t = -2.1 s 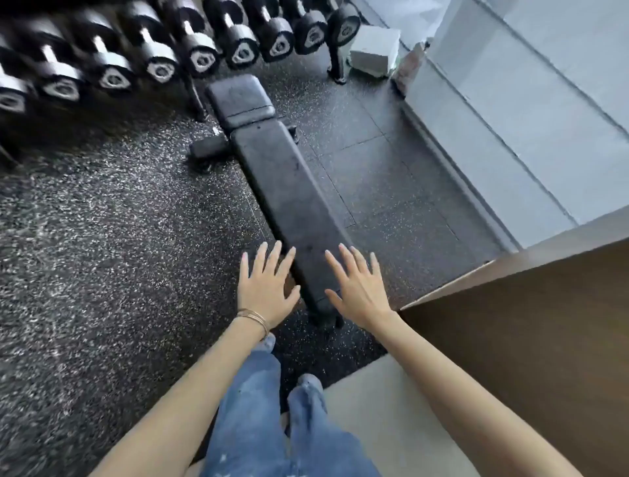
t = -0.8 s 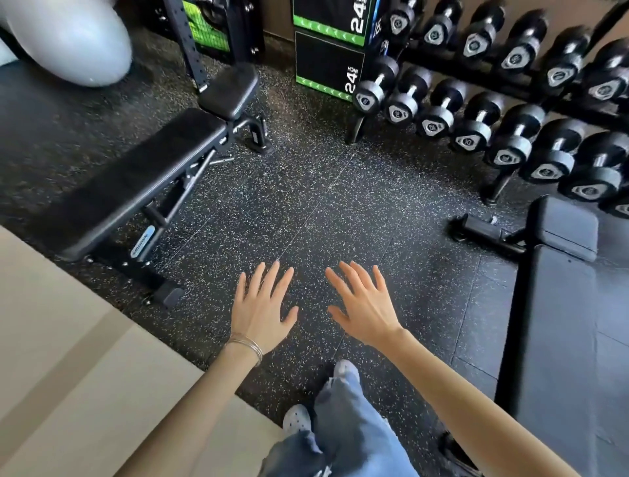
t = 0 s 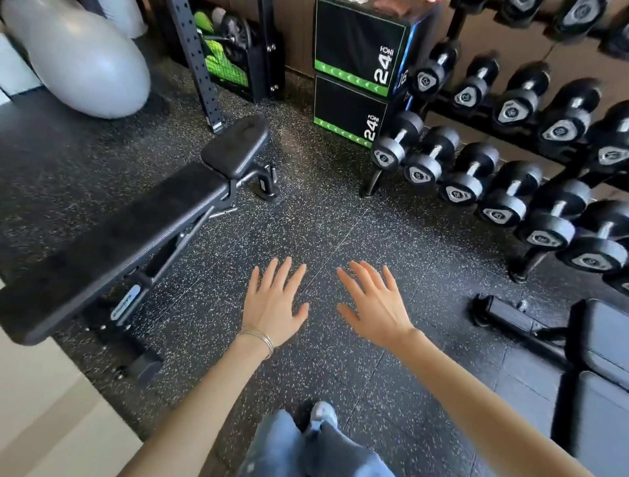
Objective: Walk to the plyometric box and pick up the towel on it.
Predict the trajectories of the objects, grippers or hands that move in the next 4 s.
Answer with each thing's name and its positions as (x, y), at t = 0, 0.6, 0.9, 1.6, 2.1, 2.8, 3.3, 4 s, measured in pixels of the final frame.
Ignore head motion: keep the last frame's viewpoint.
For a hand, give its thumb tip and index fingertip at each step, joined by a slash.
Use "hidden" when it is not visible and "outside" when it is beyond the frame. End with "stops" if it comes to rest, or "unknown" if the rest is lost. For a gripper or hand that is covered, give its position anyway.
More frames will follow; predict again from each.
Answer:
left hand: (308, 299)/(302, 261) (291, 162)/(291, 138) (292, 141)/(293, 121) (335, 67)/(334, 52) (348, 32)/(350, 19) (365, 6)/outside outside (377, 2)/outside
right hand: (339, 304)/(341, 266) (312, 169)/(318, 146) (310, 147)/(315, 126) (352, 74)/(354, 58) (362, 40)/(365, 28) (377, 13)/(381, 5) outside (381, 6)/(385, 3)

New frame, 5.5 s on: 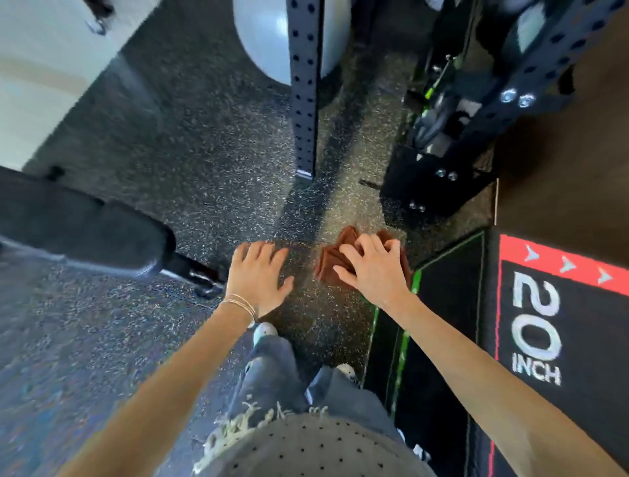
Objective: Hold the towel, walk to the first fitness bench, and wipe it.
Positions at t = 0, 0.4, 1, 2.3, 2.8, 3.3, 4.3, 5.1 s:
reddish-brown towel: (360, 258) (227, 209) (157, 157) (38, 180) (72, 209) (129, 265) (132, 240) (97, 270)
left hand: (292, 276)/(283, 248) (165, 246)/(153, 228) (120, 200)/(96, 192) (83, 225)/(67, 246) (131, 218)/(130, 243) (161, 247)/(164, 271) (156, 246)/(154, 269) (131, 255)/(131, 283)
right hand: (339, 267)/(351, 254) (217, 225)/(226, 210) (155, 176)/(158, 165) (54, 190)/(45, 192) (89, 211)/(82, 220) (141, 270)/(135, 277) (144, 242)/(138, 246) (101, 279)/(101, 280)

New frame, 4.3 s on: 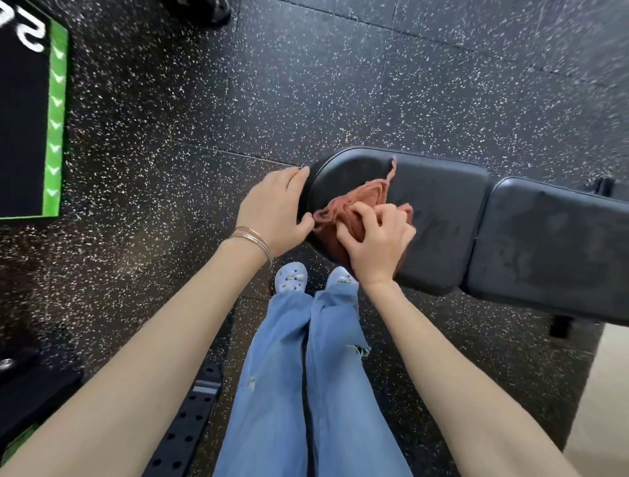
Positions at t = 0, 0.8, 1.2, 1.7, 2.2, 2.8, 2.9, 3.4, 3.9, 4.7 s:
reddish-brown towel: (362, 218) (415, 157) (466, 183) (483, 200) (471, 190) (419, 244) (386, 230) (413, 252) (439, 237) (508, 252)
left hand: (308, 209)/(304, 163) (361, 190)/(348, 137) (376, 192)/(364, 139) (380, 196)/(361, 141) (378, 201)/(365, 143) (341, 224)/(332, 162) (336, 224)/(328, 162) (337, 228)/(330, 167) (350, 203)/(341, 148) (458, 198)/(446, 154)
right hand: (343, 218)/(356, 211) (403, 139)/(409, 144) (461, 161)/(468, 165) (486, 183)/(493, 183) (466, 170)/(477, 166) (409, 232)/(423, 232) (373, 222)/(388, 217) (403, 240)/(419, 239) (433, 221)/(448, 219) (496, 245)/(510, 239)

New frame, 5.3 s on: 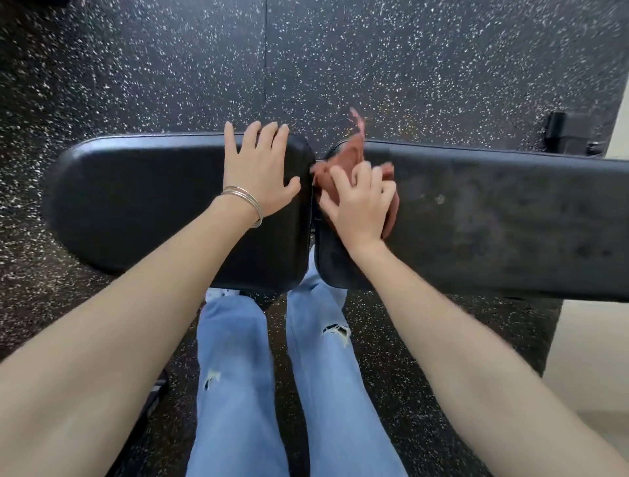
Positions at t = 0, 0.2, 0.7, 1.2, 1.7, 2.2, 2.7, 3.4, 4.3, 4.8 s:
reddish-brown towel: (355, 187) (352, 234) (345, 208) (351, 197) (426, 261) (466, 166) (431, 170) (550, 217) (524, 228) (505, 247)
left hand: (295, 174)/(282, 123) (292, 175)/(282, 122) (289, 180)/(281, 123) (294, 180)/(287, 122) (319, 187)/(314, 136) (331, 186)/(323, 132) (348, 191)/(338, 135) (405, 183)/(401, 132) (477, 188)/(469, 137) (456, 193)/(464, 140)
right hand: (331, 194)/(342, 183) (333, 240)/(341, 231) (325, 206)/(336, 204) (329, 193)/(341, 188) (418, 250)/(433, 252) (459, 144)/(476, 141) (423, 155)/(432, 150) (552, 207)/(566, 201) (515, 222)/(522, 219) (500, 235)/(512, 233)

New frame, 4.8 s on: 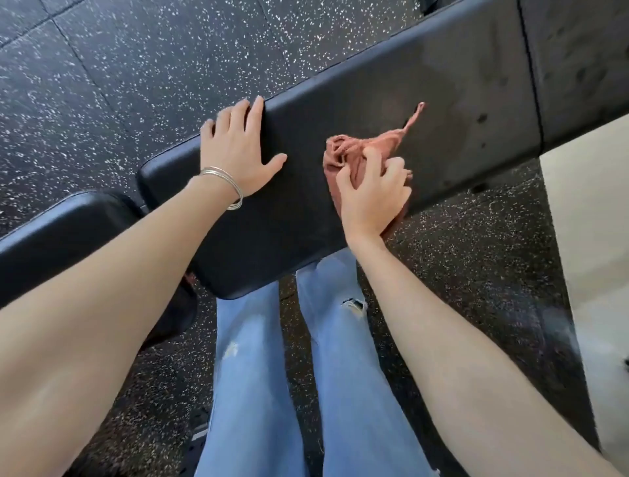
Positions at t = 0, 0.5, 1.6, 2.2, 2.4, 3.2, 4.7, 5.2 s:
reddish-brown towel: (364, 177) (373, 211) (469, 147) (492, 105) (490, 46) (441, 46) (529, 59) outside
left hand: (282, 152)/(255, 95) (263, 173)/(247, 108) (341, 127)/(311, 66) (397, 100)/(361, 42) (403, 91)/(361, 41) (394, 97)/(365, 38) (465, 57)/outside (511, 28)/outside
right hand: (349, 169)/(364, 158) (364, 201)/(385, 196) (469, 137)/(482, 126) (491, 95)/(492, 84) (490, 29)/(494, 12) (425, 32)/(432, 23) (522, 45)/(529, 32) outside

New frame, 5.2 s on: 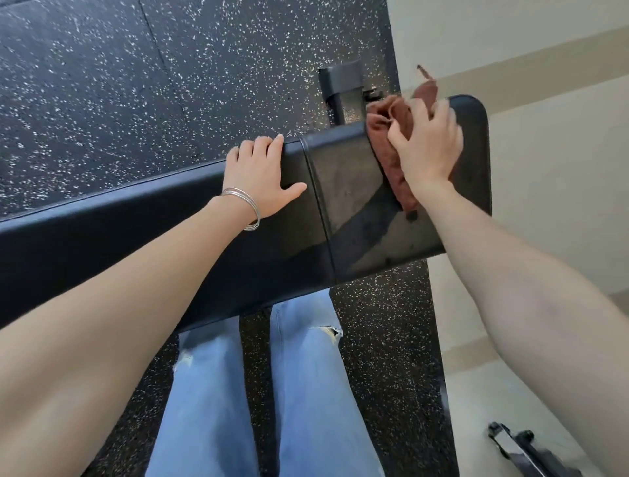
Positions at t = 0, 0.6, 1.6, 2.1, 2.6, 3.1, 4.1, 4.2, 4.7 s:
reddish-brown towel: (405, 141) (392, 162) (368, 239) (332, 257) (406, 244) (447, 218) (435, 203) (434, 197) (431, 124)
left hand: (303, 181)/(276, 132) (305, 183)/(277, 130) (301, 188)/(280, 135) (305, 191)/(280, 135) (307, 188)/(279, 136) (336, 177)/(307, 127) (366, 165)/(331, 120) (375, 164)/(339, 118) (378, 160)/(341, 118)
right hand: (397, 122)/(410, 111) (383, 150)/(392, 139) (360, 243)/(363, 230) (327, 259)/(337, 246) (401, 237)/(416, 231) (447, 221)/(455, 205) (429, 196)/(437, 184) (429, 185)/(437, 172) (427, 110)/(432, 94)

